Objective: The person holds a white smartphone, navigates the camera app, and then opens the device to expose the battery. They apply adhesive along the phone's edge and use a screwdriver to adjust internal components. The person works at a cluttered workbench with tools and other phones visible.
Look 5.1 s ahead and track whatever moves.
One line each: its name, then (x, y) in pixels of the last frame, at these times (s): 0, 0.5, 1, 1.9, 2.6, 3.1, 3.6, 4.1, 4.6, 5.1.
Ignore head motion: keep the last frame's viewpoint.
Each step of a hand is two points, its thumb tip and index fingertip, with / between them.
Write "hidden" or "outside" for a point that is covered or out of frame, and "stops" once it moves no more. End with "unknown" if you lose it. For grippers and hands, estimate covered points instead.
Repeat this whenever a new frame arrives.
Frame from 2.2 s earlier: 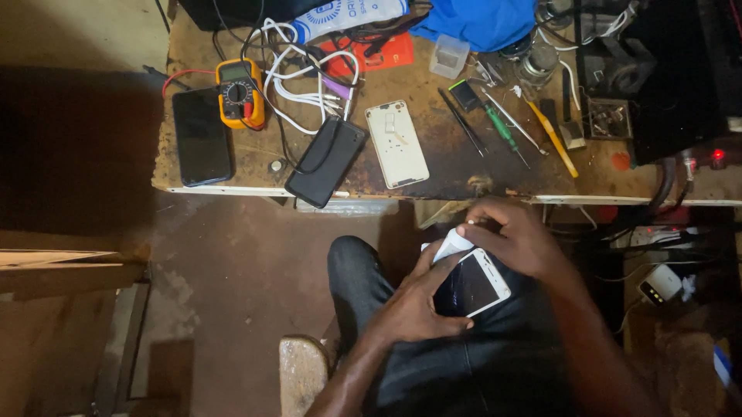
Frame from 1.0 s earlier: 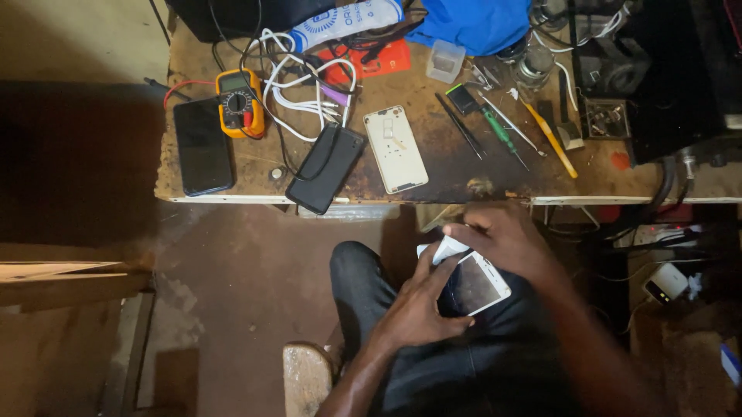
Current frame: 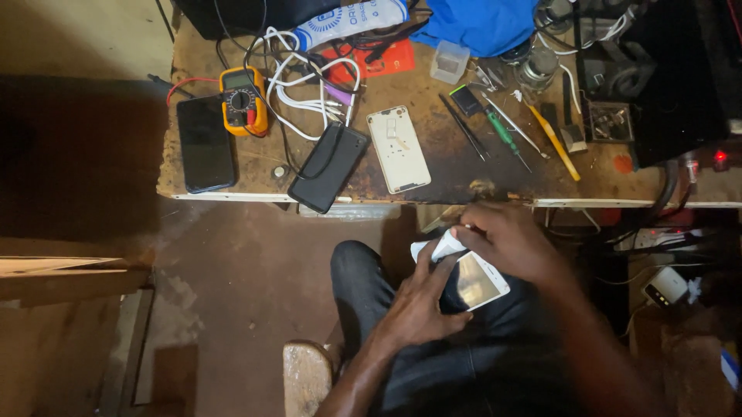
white smartphone with exposed battery: (468, 280) (466, 279) (467, 281) (468, 280) (442, 267) (410, 259) (405, 257) (402, 255) (403, 257) (408, 262)
white and red glue tube: (449, 244) (447, 244) (449, 245) (449, 243) (403, 76) (388, 75) stops
small thin gold button strip: (400, 142) (400, 142) (400, 142) (400, 142) hidden hidden hidden hidden hidden (425, 223)
left hand: (468, 318)/(460, 255) (466, 315)/(458, 251) (466, 316)/(460, 254) (466, 314)/(458, 256) (457, 294)/(431, 228) (415, 260)/(404, 218) (407, 255)/(401, 217) (395, 256)/(418, 228) (403, 270)/(434, 234) (395, 275)/(437, 235)
right hand: (456, 231)/(472, 234) (457, 234)/(465, 236) (454, 227)/(471, 237) (454, 226)/(477, 241) (442, 67)/(433, 80) (406, 154)/(403, 150) (407, 147)/(414, 156) (408, 149)/(417, 154) (410, 145)/(419, 149) (439, 220)/(441, 224)

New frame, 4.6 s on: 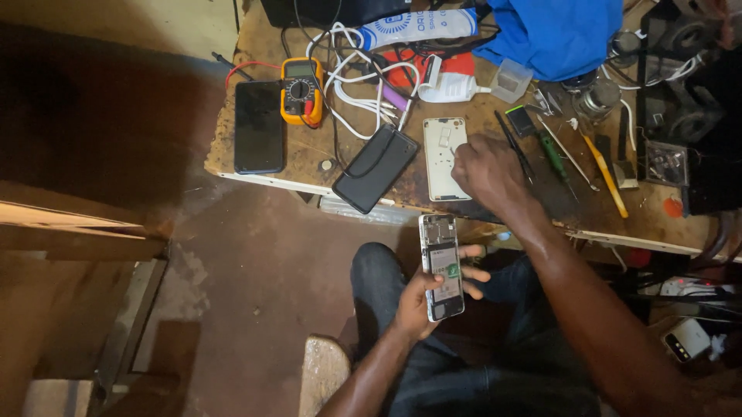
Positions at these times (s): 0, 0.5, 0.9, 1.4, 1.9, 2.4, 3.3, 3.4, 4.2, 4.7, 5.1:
white smartphone with exposed battery: (442, 268) (449, 273) (460, 280) (466, 281) stops
small thin gold button strip: hidden (476, 237) (488, 266) (483, 263) (487, 267) (485, 262) (487, 264) (487, 265) (486, 263) hidden hidden
left hand: (442, 280)/(475, 249) (435, 284)/(481, 250) (450, 292)/(478, 271) (466, 294)/(482, 279) (474, 291)/(486, 285) (465, 287)/(475, 280) (480, 292)/(489, 283) (471, 289)/(486, 277) (472, 292)/(483, 281) stops
right hand: (459, 157)/(468, 162) (484, 236)/(486, 240) (496, 269)/(498, 280) (493, 269)/(496, 276) (490, 275)/(497, 273) (489, 274)/(491, 270) (492, 274)/(492, 267) (491, 275)/(491, 267) (490, 277)/(489, 267) (488, 277)/(490, 271) (483, 275)/(491, 274)

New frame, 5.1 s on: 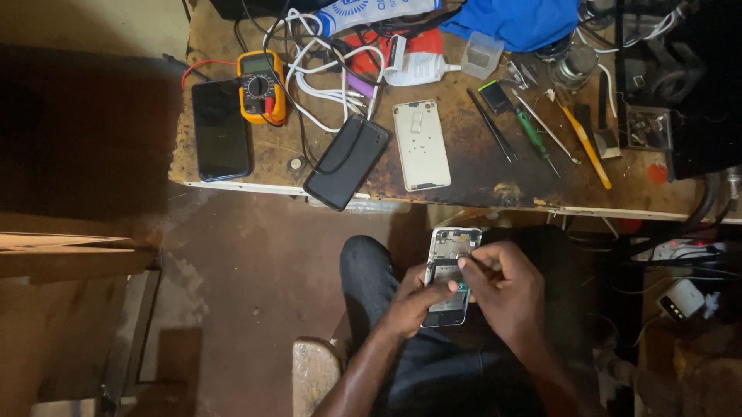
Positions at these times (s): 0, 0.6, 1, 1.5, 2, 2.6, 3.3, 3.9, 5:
white smartphone with exposed battery: (450, 277) (449, 277) (448, 278) (450, 280) (450, 280) (457, 279) (444, 277) (444, 276) (459, 232)
left hand: (457, 285)/(465, 275) (456, 291)/(465, 275) (449, 287)/(475, 264) (455, 290)/(470, 269) (454, 289)/(466, 270) (461, 273)/(465, 267) (463, 253)/(452, 270) (461, 260)/(447, 273) (475, 216)/(454, 232)
right hand: (465, 264)/(473, 263) (479, 261)/(480, 256) (485, 263)/(488, 251) (473, 264)/(486, 246) (470, 261)/(475, 248) (476, 257)/(479, 249) (470, 261)/(470, 252) (466, 265)/(468, 251) (521, 138)/(534, 120)

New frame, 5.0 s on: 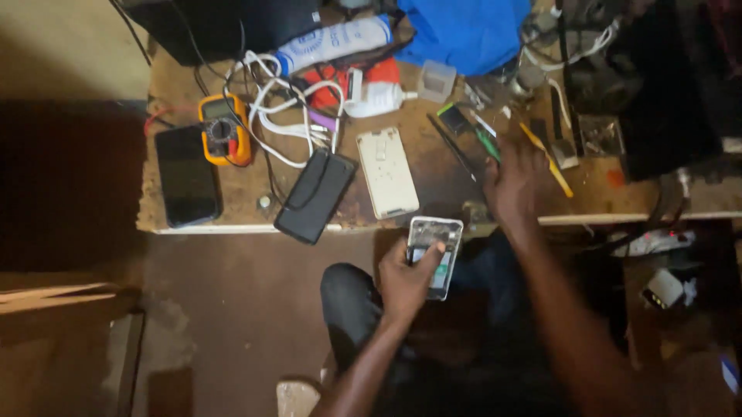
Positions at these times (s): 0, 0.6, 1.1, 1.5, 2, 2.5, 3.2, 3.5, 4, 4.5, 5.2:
white smartphone with exposed battery: (432, 258) (427, 257) (425, 248) (430, 253) (426, 251) (417, 246) stops
green screwdriver: (488, 144) (488, 144) (488, 144) (504, 142) (506, 159) (475, 175) (438, 171) (437, 170) (475, 192) (513, 239) (510, 242)
left hand: (446, 242)/(428, 258) (440, 241)/(426, 258) (436, 229)/(419, 255) (440, 233)/(432, 254) (430, 234)/(426, 246) (419, 230)/(417, 237) (424, 225)/(423, 237) (422, 221)/(421, 234) (420, 231)/(420, 226) stops
right hand: (488, 158)/(499, 141) (493, 166)/(501, 161) (492, 154)/(497, 147) (500, 147)/(502, 130) (501, 163)/(505, 153) (453, 179)/(484, 158) (416, 171)/(434, 159) (416, 170)/(434, 157) (459, 194)/(479, 179) (503, 240)/(531, 227) (499, 243)/(528, 228)

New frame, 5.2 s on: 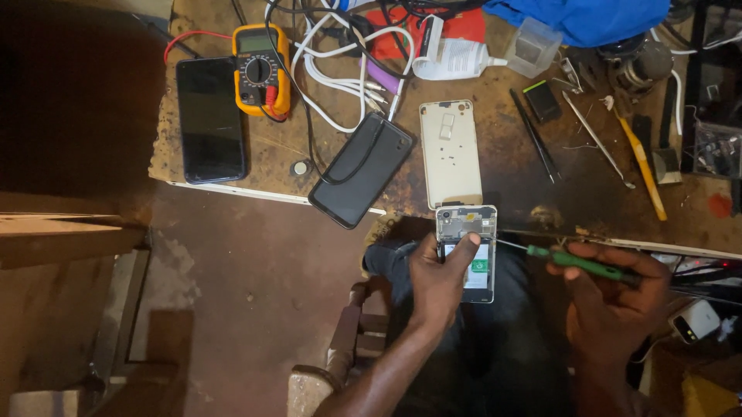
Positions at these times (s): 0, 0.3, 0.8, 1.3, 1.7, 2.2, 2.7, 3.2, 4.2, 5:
white smartphone with exposed battery: (466, 255) (467, 255) (467, 254) (467, 253) (467, 251) (475, 248) (483, 259) (483, 259) (477, 257) (470, 253)
green screwdriver: (575, 262) (575, 260) (575, 259) (571, 261) (537, 262) (552, 260) (571, 267) (564, 264) (557, 259) (549, 254)
left hand: (474, 239)/(470, 225) (475, 239)/(469, 226) (475, 239)/(471, 227) (475, 239)/(469, 230) (476, 238)/(466, 236) (490, 249)/(477, 239) (499, 260)/(494, 233) (497, 263)/(493, 226) (493, 261)/(490, 223) (489, 257)/(481, 219)
right hand: (571, 266)/(614, 256) (572, 266)/(613, 255) (571, 266)/(612, 256) (568, 263)/(609, 263) (546, 274)/(558, 266) (554, 271)/(578, 262) (575, 272)/(592, 276) (566, 273)/(588, 263) (557, 280)/(573, 244) (548, 273)/(560, 248)

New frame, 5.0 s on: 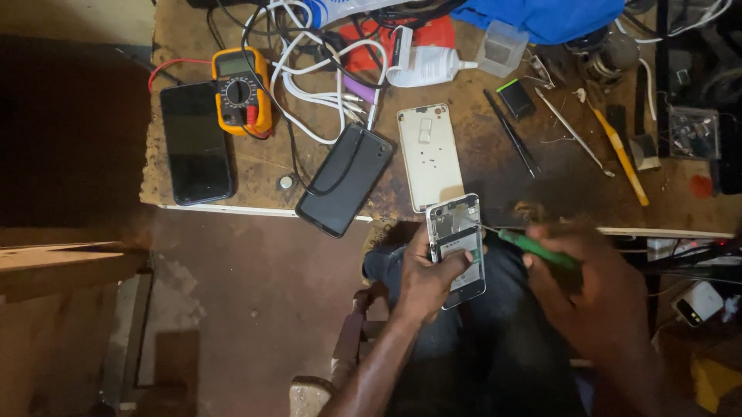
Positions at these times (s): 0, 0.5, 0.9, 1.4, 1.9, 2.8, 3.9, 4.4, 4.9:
white smartphone with exposed battery: (456, 250) (454, 250) (454, 251) (457, 254) (461, 283) (467, 300) (469, 302) (470, 302) (470, 286)
green screwdriver: (529, 244) (528, 240) (523, 243) (529, 244) hidden hidden hidden hidden (544, 298)
left hand: (473, 253)/(463, 217) (470, 252)/(461, 215) (471, 252)/(460, 217) (474, 256)/(466, 223) (459, 276)/(466, 259) (463, 297)/(475, 278) (463, 297)/(477, 280) (464, 298)/(478, 280) (470, 281)/(477, 256)
right hand: (530, 263)/(539, 238) (528, 255)/(541, 232) (523, 255)/(532, 234) (522, 249)/(529, 247) (567, 283)/(581, 268) (505, 294)/(494, 281) (507, 296)/(497, 280) (508, 295)/(498, 279) (566, 262)/(554, 252)

